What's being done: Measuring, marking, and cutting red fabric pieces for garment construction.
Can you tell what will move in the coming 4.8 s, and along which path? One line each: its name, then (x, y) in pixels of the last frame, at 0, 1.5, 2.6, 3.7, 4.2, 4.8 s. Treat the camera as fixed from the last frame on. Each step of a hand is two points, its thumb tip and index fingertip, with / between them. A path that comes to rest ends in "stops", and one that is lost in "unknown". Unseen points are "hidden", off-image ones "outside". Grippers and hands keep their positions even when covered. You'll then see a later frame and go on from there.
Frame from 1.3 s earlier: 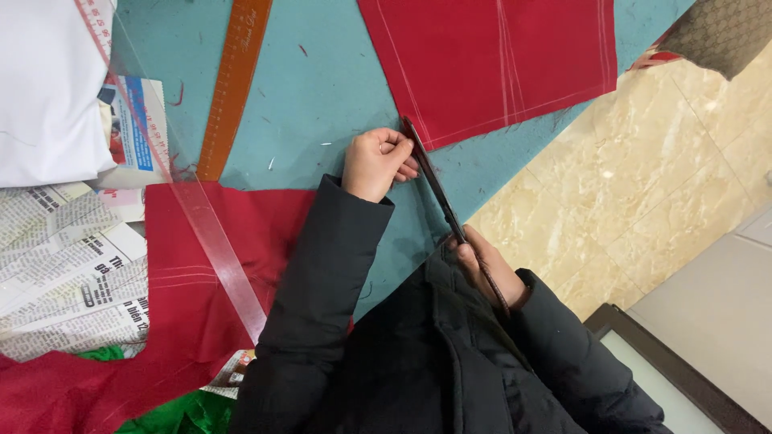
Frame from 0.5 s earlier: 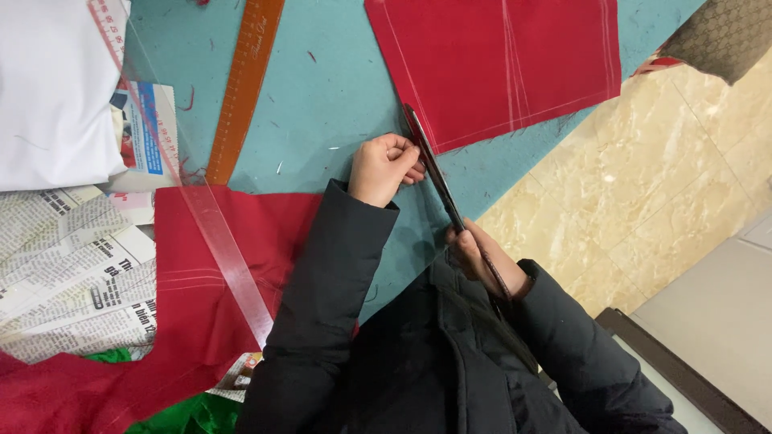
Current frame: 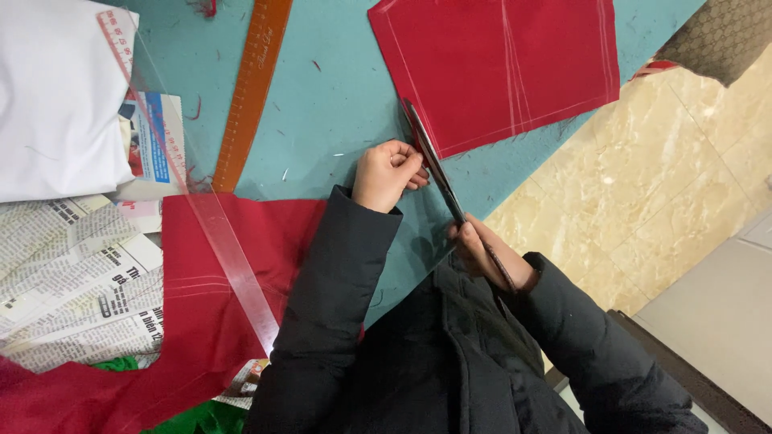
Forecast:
black tailor's scissors: (460, 217) (455, 202) (450, 194) (519, 248) (686, 47) outside
thin red fabric trimming: (414, 139) (416, 143) (406, 139) (321, 156) stops
left hand: (421, 157)/(422, 162) (422, 161)/(424, 165) (424, 164)/(424, 167) (393, 177)/(375, 169) (438, 134)/(405, 135) (420, 144)/(401, 155)
right hand: (463, 229)/(447, 244) (460, 206)/(447, 229) (455, 199)/(443, 222) (537, 270)/(507, 269) (676, 68)/(656, 78) outside

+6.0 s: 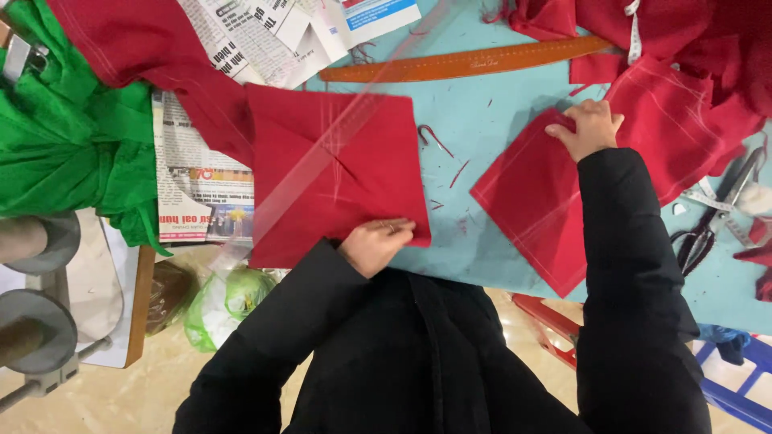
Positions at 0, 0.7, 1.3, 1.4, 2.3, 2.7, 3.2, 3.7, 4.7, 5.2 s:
red chalk-marked bodice panel: (591, 157) (621, 148) stops
long red chalk-marked fabric piece: (320, 163) (350, 195) (366, 200) (365, 200) (349, 212) (349, 222) (359, 223) (360, 229) (396, 175) (393, 185)
long clear plastic ruler: (338, 133) (363, 144) (273, 109) stops
red fabric offcut strip: hidden hidden hidden hidden (295, 130) (329, 131) (324, 107) stops
left hand: (412, 232)/(413, 232) (350, 177)/(329, 161) (362, 145)/(335, 134) (360, 156)/(346, 147) (303, 107)/(299, 116) (346, 124)/(340, 104) (372, 218)/(374, 195) (358, 214)/(367, 186) (427, 226)/(439, 226) (425, 245)/(428, 241)
right hand: (547, 128)/(564, 116) (404, 162)/(418, 136) (463, 200)/(475, 190) (459, 192)/(473, 172) (427, 172)/(427, 156) (392, 234)/(389, 214) (404, 226)/(402, 200) (402, 225)/(410, 218) (516, 218)/(521, 214) (503, 233)/(518, 221)

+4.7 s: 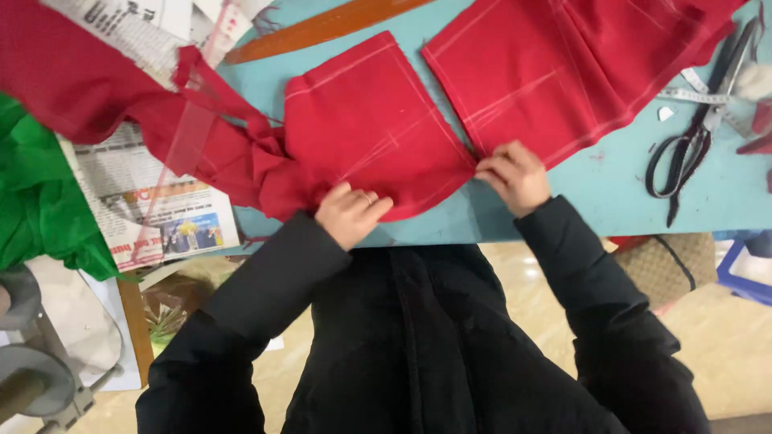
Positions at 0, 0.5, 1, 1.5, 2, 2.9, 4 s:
long red chalk-marked fabric piece: (344, 151) (352, 160) (363, 171) (387, 185) (386, 184) (389, 173) (385, 178)
left hand: (376, 202)/(390, 198) (385, 219)/(387, 214) (417, 249)/(414, 239) (435, 60)/(421, 54) (416, 49)/(412, 41) (399, 77)/(387, 56) (398, 76)/(387, 52)
right hand: (475, 169)/(480, 164) (463, 189)/(476, 173) (469, 191)/(483, 188) (476, 203)/(495, 185) (475, 208)/(486, 194) (462, 218)/(461, 212) (460, 218)/(462, 211)

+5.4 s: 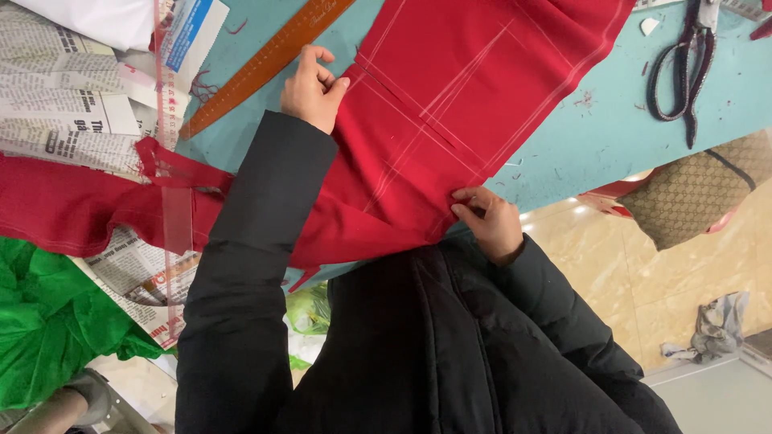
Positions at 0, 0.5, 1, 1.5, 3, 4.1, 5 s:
long red chalk-marked fabric piece: (368, 193) (372, 192) (380, 201) (377, 206) (345, 154) (352, 161) (353, 170)
left hand: (342, 82)/(331, 66) (345, 81)/(333, 68) (395, 159)/(392, 129) (390, 146)/(383, 103) (428, 189)/(438, 160) (435, 213)/(446, 177) (449, 228)/(461, 183)
right hand: (454, 207)/(455, 200) (454, 207)/(457, 200) (455, 208)/(457, 202) (456, 208)/(458, 200) (463, 205)/(476, 184) (456, 217)/(462, 193) (457, 216)/(460, 201)

